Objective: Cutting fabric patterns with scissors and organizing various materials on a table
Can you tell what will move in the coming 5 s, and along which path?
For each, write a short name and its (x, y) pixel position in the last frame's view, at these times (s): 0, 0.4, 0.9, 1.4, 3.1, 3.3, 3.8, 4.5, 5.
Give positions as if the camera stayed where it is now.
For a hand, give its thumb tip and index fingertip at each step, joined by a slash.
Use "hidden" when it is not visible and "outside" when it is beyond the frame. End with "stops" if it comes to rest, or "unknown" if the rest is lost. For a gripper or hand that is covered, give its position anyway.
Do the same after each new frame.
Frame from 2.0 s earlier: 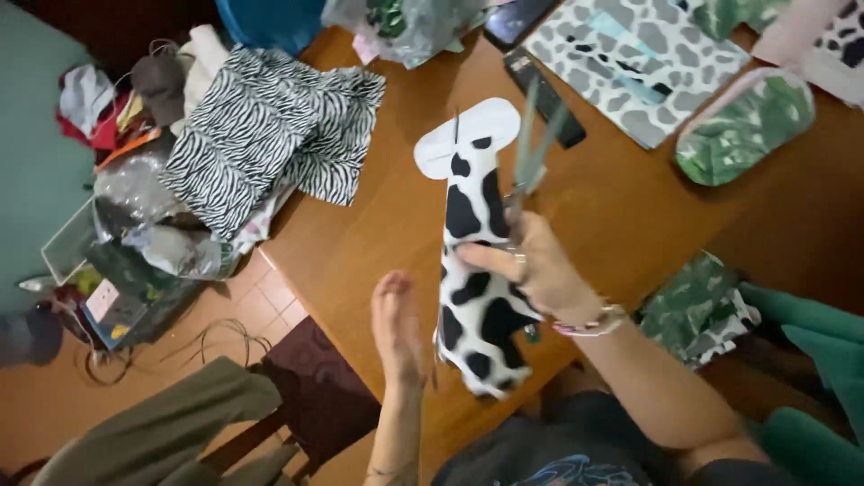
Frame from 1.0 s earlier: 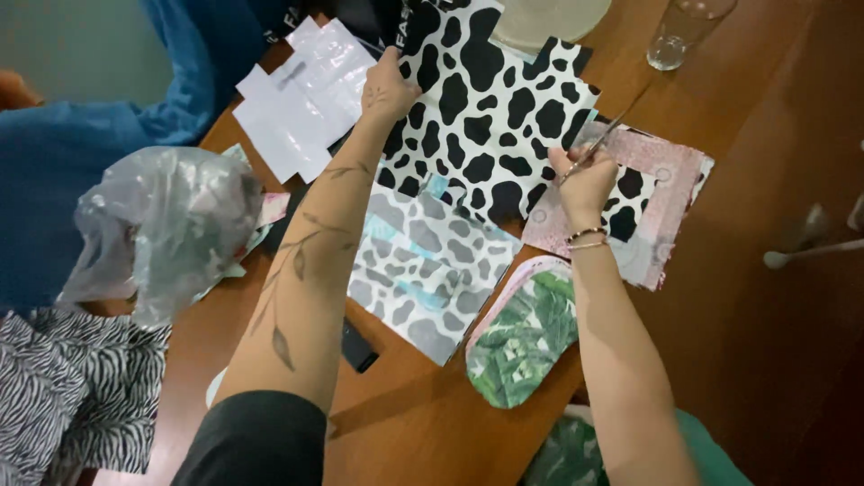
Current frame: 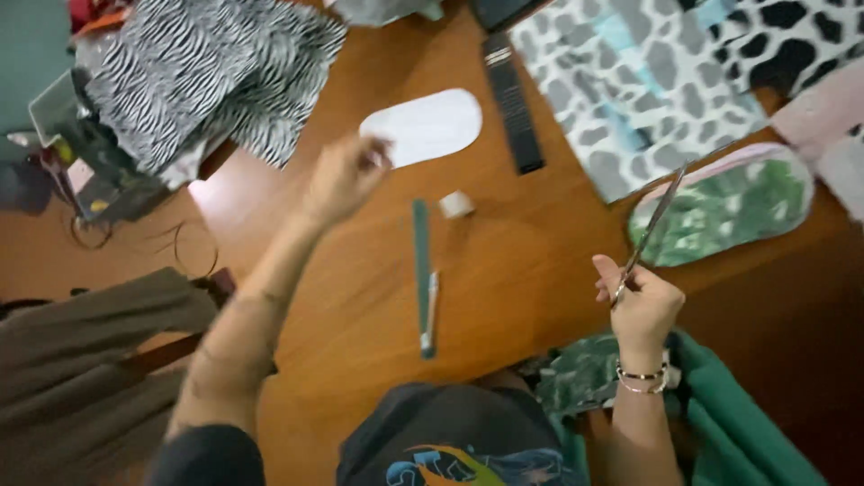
metal scissors: (644, 243) (402, 313) (435, 300) (487, 285) (395, 349) stops
zebra-print fabric: (216, 74) (216, 74) (216, 74) (229, 70) (144, 257) (244, 318) (329, 329) (394, 300) (400, 299)
left hand: (389, 166)/(393, 150) (379, 329)/(380, 310) (310, 241)/(303, 222) (256, 137)/(234, 102) outside outside (244, 303)/(220, 293) (356, 356)/(329, 325) (351, 265)/(338, 232)
right hand: (593, 254)/(601, 289) (434, 319)/(455, 322) (479, 310)/(479, 305) (525, 304)/(532, 298) (354, 281)/(358, 251) (376, 328)/(386, 306) (415, 402)/(416, 402) (547, 361)/(559, 356) (542, 366)/(546, 361)

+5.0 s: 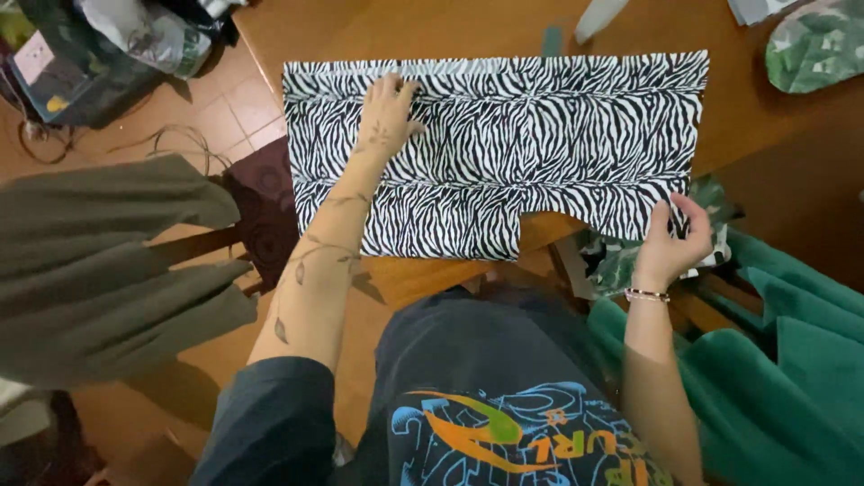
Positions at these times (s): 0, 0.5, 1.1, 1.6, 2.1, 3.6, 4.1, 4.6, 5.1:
zebra-print fabric: (497, 151) (489, 151) (486, 154) (484, 154) (485, 144) (426, 164) (442, 165) (451, 173) (459, 182)
left hand: (426, 126)/(416, 83) (422, 108)/(411, 89) (417, 103)/(404, 75) (405, 84)/(403, 74) (499, 256)/(495, 201) (311, 192)/(314, 195) (468, 216)/(462, 189) (408, 193)/(389, 174) (413, 191)/(411, 179)
right hand: (666, 205)/(673, 197) (658, 213)/(667, 205) (500, 255)/(519, 247) (506, 252)/(524, 248) (500, 221)/(516, 213) (501, 202)/(501, 160) (494, 156)/(493, 152) (486, 175)/(519, 148) (483, 208)/(493, 197)

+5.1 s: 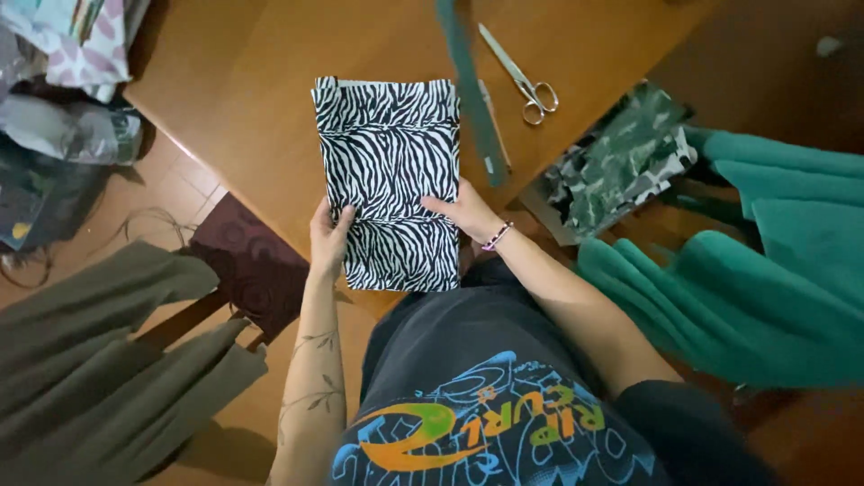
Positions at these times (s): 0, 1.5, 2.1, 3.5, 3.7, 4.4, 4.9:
zebra-print fabric: (391, 182) (388, 100) stops
leaf-print and spotted fabric pieces: (621, 159) (610, 174) (634, 196) (296, 270) (302, 235) (346, 208) (367, 211)
bundle of denim and leopard-print pouches: hidden hidden (602, 231) (366, 233) (374, 211) (425, 212) (416, 206)
left hand: (352, 205)/(347, 194) (599, 160)/(566, 146) (609, 211)/(609, 198) (329, 248)/(340, 243) (342, 236)/(345, 220) (385, 218)/(391, 209) (376, 223)/(372, 207)
right hand: (422, 199)/(429, 185) (586, 213)/(592, 225) (595, 218)/(599, 226) (360, 260)/(348, 215) (346, 282)/(339, 209) (365, 297)/(379, 222) (396, 286)/(410, 217)

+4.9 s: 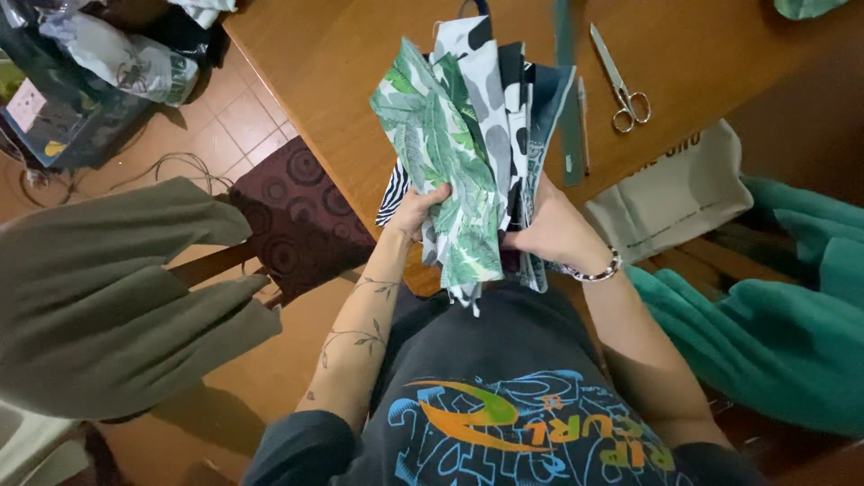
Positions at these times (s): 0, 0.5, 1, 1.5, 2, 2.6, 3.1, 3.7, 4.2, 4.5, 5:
zebra-print fabric: (393, 193) (393, 193) (393, 193) (393, 193) (393, 193) (393, 193) (393, 193) (393, 193) (393, 193) (393, 193) (406, 42)
leaf-print and spotted fabric pieces: (448, 169) (448, 165) (454, 173) (450, 181) (467, 170) (461, 176) (462, 179) (487, 189) (468, 144) (475, 146) (467, 157)
bundle of denim and leopard-print pouches: (537, 155) (586, 155) (763, 195) (677, 177) stops
left hand: (452, 184)/(446, 170) (450, 180)/(441, 159) (443, 189)/(430, 164) (416, 155)/(406, 140) (426, 149)/(416, 137) (412, 153)/(419, 147) (427, 167)/(404, 157) (446, 193)/(448, 169) (437, 137)/(418, 121) (433, 138)/(405, 118) (420, 156)/(406, 144)
right hand: (489, 238)/(510, 174) (580, 216)/(590, 197) (726, 225)/(759, 233) (709, 200)/(740, 193) (562, 145)/(560, 142) (483, 209)/(492, 196) (488, 185)/(508, 161) (521, 179)/(544, 149) (500, 160)/(523, 138) (506, 165)/(531, 149) (479, 163)/(511, 147)

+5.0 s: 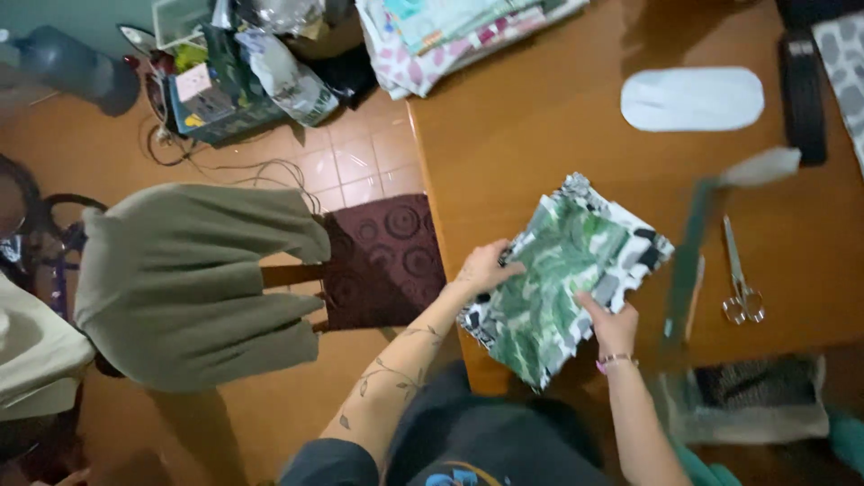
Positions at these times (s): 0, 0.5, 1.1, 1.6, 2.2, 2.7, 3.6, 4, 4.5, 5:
zebra-print fabric: (574, 192) (532, 240) (512, 237) (511, 245) (598, 296) (517, 285) (524, 310) stops
leaf-print and spotted fabric pieces: (564, 283) (575, 306) (561, 304) (553, 310) (638, 327) (564, 234) (536, 247) (531, 255) (501, 267) (501, 267)
stack of pastel patterned fabrics: (452, 30) (452, 30) outside outside (494, 158) (473, 248) (586, 165) stops
left hand: (524, 268)/(512, 250) (465, 85)/(473, 56) (461, 52)/(462, 13) (459, 45)/(466, 26) (522, 229)/(501, 195) (550, 367)/(535, 338) (534, 286)/(531, 241) (539, 282)/(538, 209) (594, 101)/(578, 84) outside
right hand: (574, 293)/(605, 290) (590, 300)/(602, 297) (583, 288)/(606, 294) (574, 291)/(606, 285) (660, 332)/(659, 348) (598, 271)/(601, 261) (568, 264)/(607, 261) (573, 266)/(615, 260) (750, 41)/outside outside

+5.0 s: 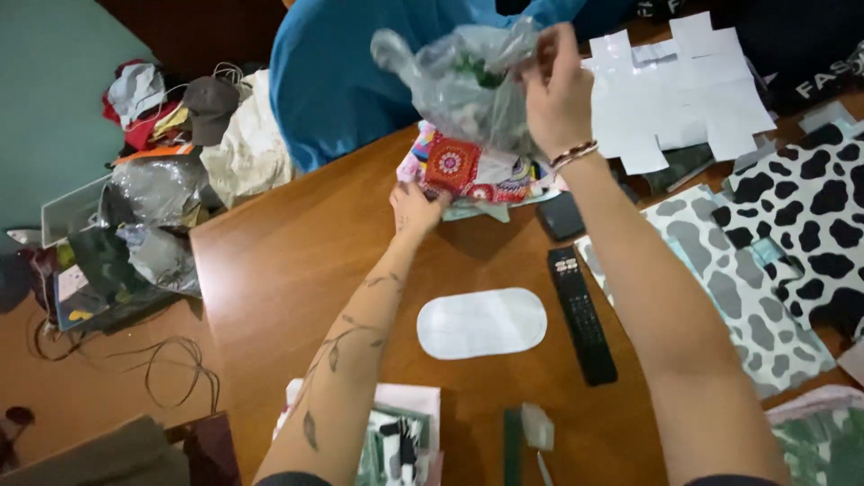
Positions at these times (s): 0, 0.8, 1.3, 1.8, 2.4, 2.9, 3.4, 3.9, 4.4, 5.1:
leaf-print and spotted fabric pieces: (391, 448) (391, 448) (391, 448) (391, 448) (391, 448) (391, 448) outside hidden hidden hidden
stack of pastel patterned fabrics: (398, 401) (398, 401) (398, 401) (398, 401) (398, 401) (398, 401) (284, 451) outside outside outside
clear plastic bag of scraps: (470, 84) (471, 120) (442, 190) (449, 227) stops
pile of red and multicolored fabric scraps: (473, 169) (472, 207) (299, 393) outside outside outside outside outside outside outside
left hand: (448, 194)/(415, 181) (443, 206)/(435, 202) (264, 426)/(260, 403) outside outside outside outside/(286, 474) outside/(338, 470) outside/(375, 462) outside/(382, 431)
right hand: (524, 60)/(529, 52) (546, 75)/(547, 70) (486, 156)/(492, 141) outside outside/(405, 470) outside outside outside outside outside

